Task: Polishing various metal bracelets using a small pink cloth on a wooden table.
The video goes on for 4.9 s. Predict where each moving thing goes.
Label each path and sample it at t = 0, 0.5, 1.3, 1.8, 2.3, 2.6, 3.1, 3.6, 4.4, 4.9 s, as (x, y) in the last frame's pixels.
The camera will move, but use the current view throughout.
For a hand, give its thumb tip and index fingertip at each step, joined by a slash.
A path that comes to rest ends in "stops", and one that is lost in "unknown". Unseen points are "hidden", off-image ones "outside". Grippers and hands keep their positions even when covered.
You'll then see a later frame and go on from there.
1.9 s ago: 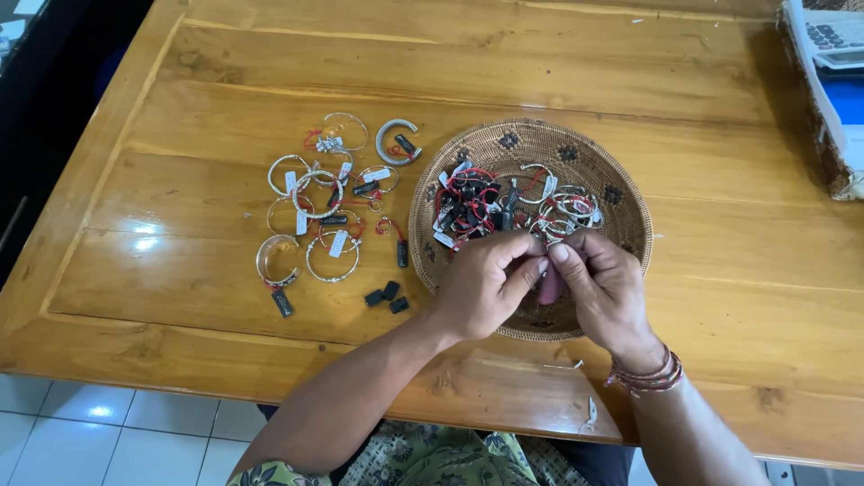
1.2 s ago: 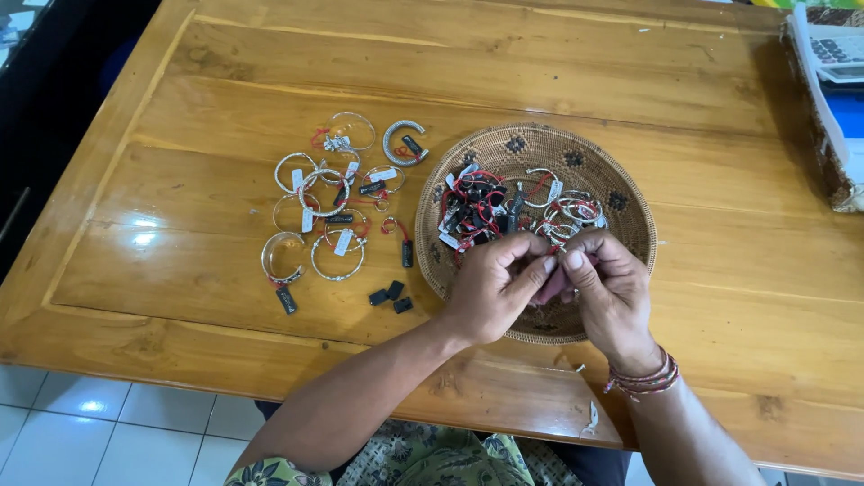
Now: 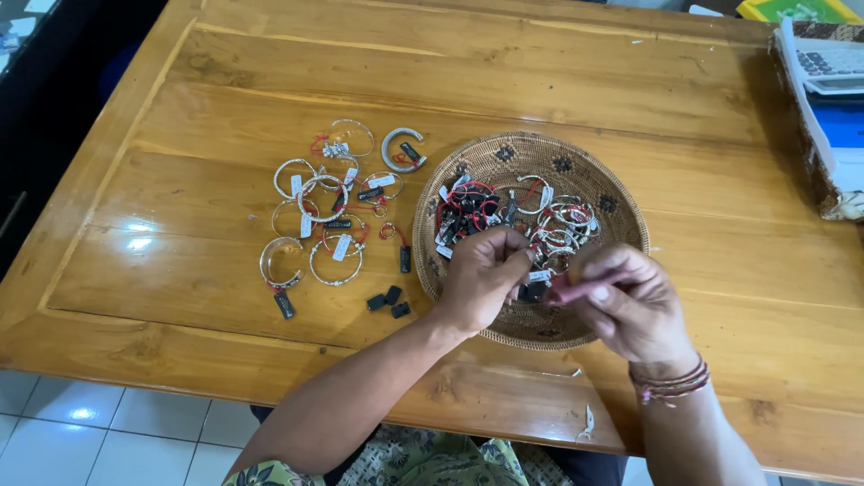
small pink cloth: (581, 289) (552, 264) (547, 284) (549, 272) (562, 270) (555, 268) (550, 261) (553, 269) (578, 245) (563, 261)
small ring with red string and white tag: (532, 257) hidden hidden hidden hidden hidden hidden (535, 267) (549, 278) (536, 270)
left hand: (527, 260)/(532, 262) (548, 279)/(545, 286) (549, 292)/(540, 296) (541, 285)/(541, 283) (550, 282)/(547, 288) (537, 269)/(537, 276) (564, 282)/(555, 298) (549, 277)/(539, 288) (544, 277)/(547, 289) (546, 268)/(544, 269)
right hand: (595, 286)/(592, 276) (545, 265)/(549, 274) (547, 291)/(545, 289) (545, 284)/(546, 282) (557, 275)/(549, 268) (548, 269)/(540, 265) (547, 273)/(543, 270) (551, 269)/(540, 261) (573, 249)/(561, 250) (571, 257)/(566, 276)

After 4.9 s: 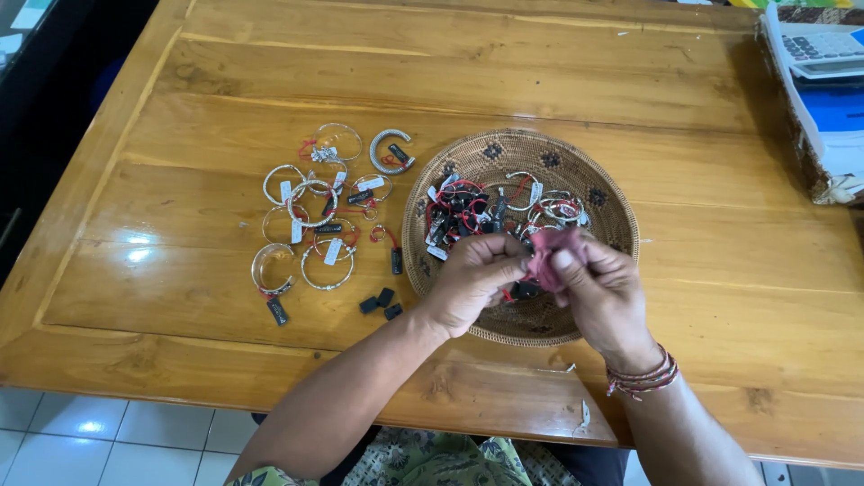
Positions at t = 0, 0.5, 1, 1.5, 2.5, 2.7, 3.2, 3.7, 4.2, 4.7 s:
small pink cloth: (551, 255) (539, 270) (531, 283) (543, 256) (551, 264) (558, 261) (545, 267) (542, 263) (567, 253) (540, 272)
small ring with red string and white tag: (524, 266) hidden hidden hidden (533, 277) (538, 268) (539, 271) stops
left hand: (534, 263)/(532, 264) (562, 278)/(553, 284) (545, 272)/(548, 274) (546, 292)/(544, 286) (541, 276)/(542, 279) (539, 269)/(539, 270) (535, 270)/(535, 276) (539, 282)/(539, 290) (538, 278)/(541, 285) (525, 269)/(519, 272)
right hand: (559, 251)/(554, 270) (542, 260)/(538, 269) (540, 270)/(534, 268) (554, 257)/(557, 273) (550, 260)/(542, 256) (556, 256)/(547, 251) (544, 261)/(547, 268) (545, 261)/(543, 264) (599, 237)/(589, 239) (547, 259)/(540, 260)

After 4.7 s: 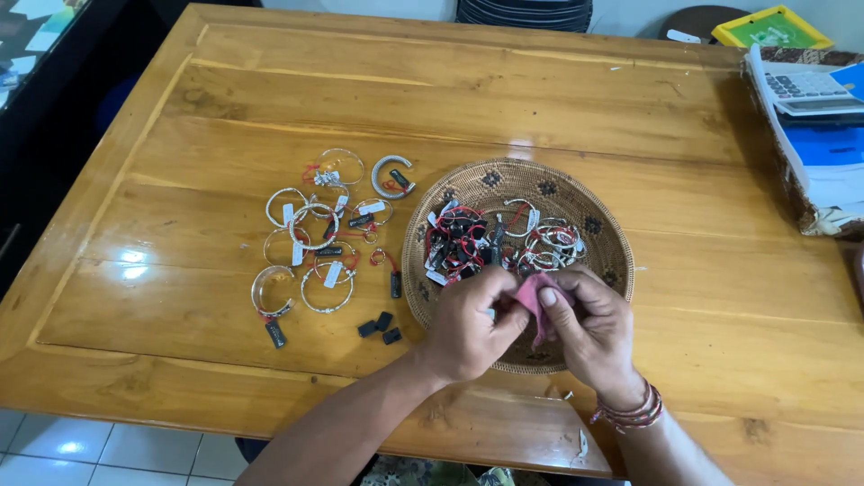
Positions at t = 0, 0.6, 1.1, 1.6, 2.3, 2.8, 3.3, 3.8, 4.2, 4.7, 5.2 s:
small pink cloth: (539, 300) (540, 300) (545, 299) (543, 293) (537, 299) (543, 298) (537, 298) (533, 310) (543, 313) (542, 314) (539, 333)
left hand: (524, 298)/(518, 300) (534, 296)/(538, 299) (540, 308)/(545, 309) (535, 300)/(538, 309) (526, 295)/(529, 304) (531, 301)/(538, 313) (532, 296)/(533, 312) (533, 304)/(530, 317) (534, 306)/(538, 317) stops
right hand: (546, 287)/(539, 288) (538, 287)/(538, 290) (549, 288)/(558, 307) (549, 284)/(552, 309) (546, 290)/(532, 305) (549, 291)/(541, 311) (547, 301)/(545, 310) (530, 309)/(533, 302) (547, 304)/(542, 309) (544, 303)/(539, 305) (543, 315)/(539, 299)

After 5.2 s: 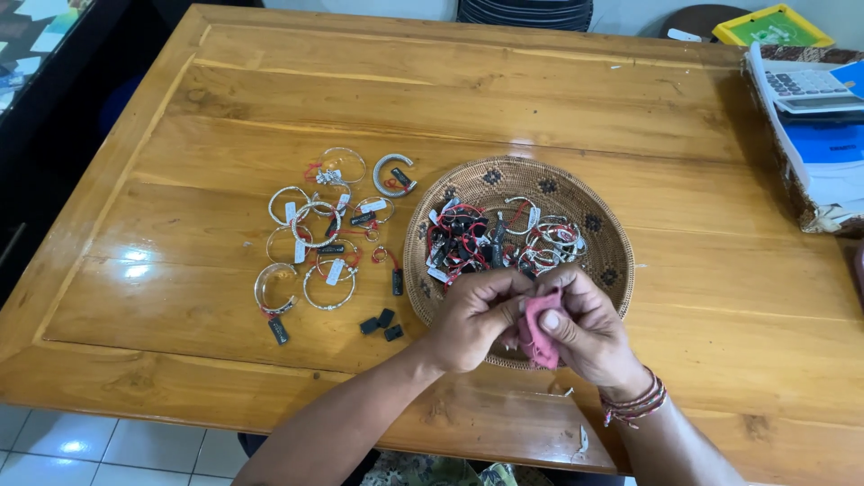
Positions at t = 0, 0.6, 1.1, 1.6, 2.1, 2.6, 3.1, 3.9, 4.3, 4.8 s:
small pink cloth: (541, 328) (544, 299) (591, 266) (557, 278) (555, 256) (567, 250) (574, 247) (542, 295) (544, 302) (581, 330)
small ring with red string and white tag: hidden hidden (518, 313) (321, 306) (330, 314) (324, 319) stops
small silver ring with red string and white tag: hidden hidden hidden hidden hidden hidden hidden (510, 290) (513, 301) (570, 337)
left hand: (536, 302)/(539, 315) (547, 307)/(544, 324) (513, 312)/(519, 315) (318, 302)/(319, 309) (326, 318)/(327, 312) (447, 311)/(451, 299) (464, 307)/(463, 311) (501, 288)/(505, 282) (509, 292)/(508, 291) (404, 265)/(404, 252)
right hand: (545, 310)/(541, 295) (547, 295)/(544, 299) (600, 256)/(603, 263) (559, 271)/(572, 280) (567, 258)/(569, 260) (577, 257)/(581, 259) (579, 254)/(580, 257) (553, 297)/(533, 277) (526, 305)/(524, 290) (566, 318)/(560, 306)

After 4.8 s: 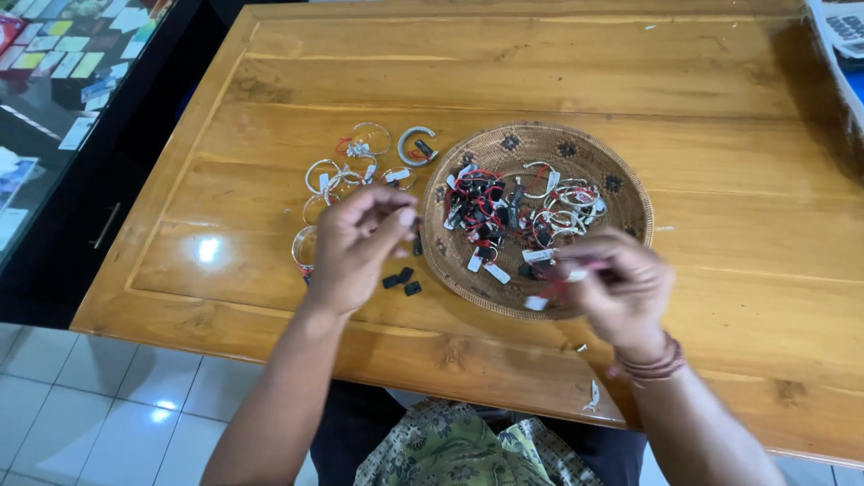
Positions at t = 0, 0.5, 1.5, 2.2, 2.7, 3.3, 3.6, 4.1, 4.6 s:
small pink cloth: (578, 274) (581, 265) (549, 276) (546, 263) (525, 239) (533, 242) stops
small silver ring with red string and white tag: (567, 281) (568, 272) (515, 262) (520, 202) (505, 244) (507, 247) (508, 248) (509, 250) hidden
left hand: (411, 213)/(412, 203) (412, 290)/(415, 284) (516, 261)/(519, 257) (517, 198)/(523, 206) (535, 222)/(533, 235) (544, 242)/(539, 247) (540, 237)/(534, 241) (534, 228)/(531, 230) (540, 243)/(541, 240)
right hand: (563, 262)/(558, 252) (564, 259)/(561, 250) (525, 264)/(520, 255) (563, 248)/(559, 243) (532, 229)/(529, 217) (547, 234)/(545, 246) (545, 232)/(543, 244) (536, 240)/(537, 226) (540, 248)/(537, 240)

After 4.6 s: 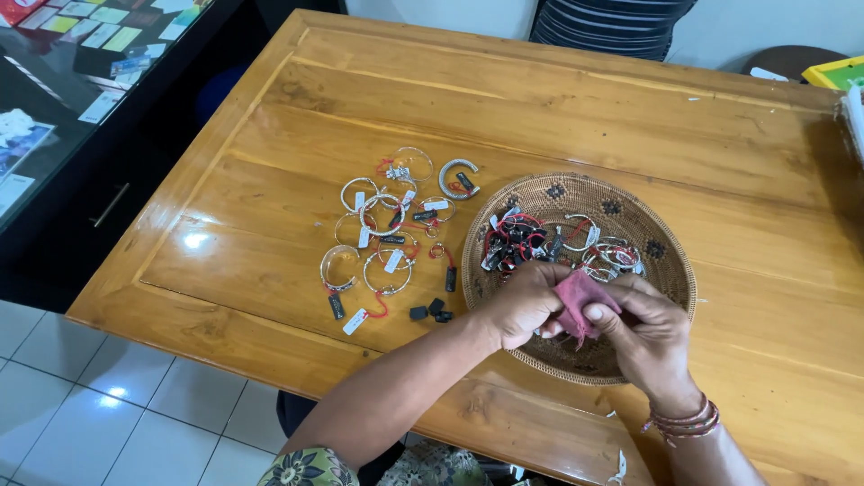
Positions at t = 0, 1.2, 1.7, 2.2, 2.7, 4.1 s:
left hand: (586, 301)/(589, 299) (590, 302)/(594, 303) (604, 315)/(598, 308) (605, 300)/(598, 303) (590, 292)/(585, 294) (609, 309)/(601, 311)
right hand: (587, 307)/(584, 299) (595, 304)/(587, 304) (598, 300)/(594, 307) (596, 293)/(590, 301) (593, 299)/(588, 294) (607, 291)/(609, 298)

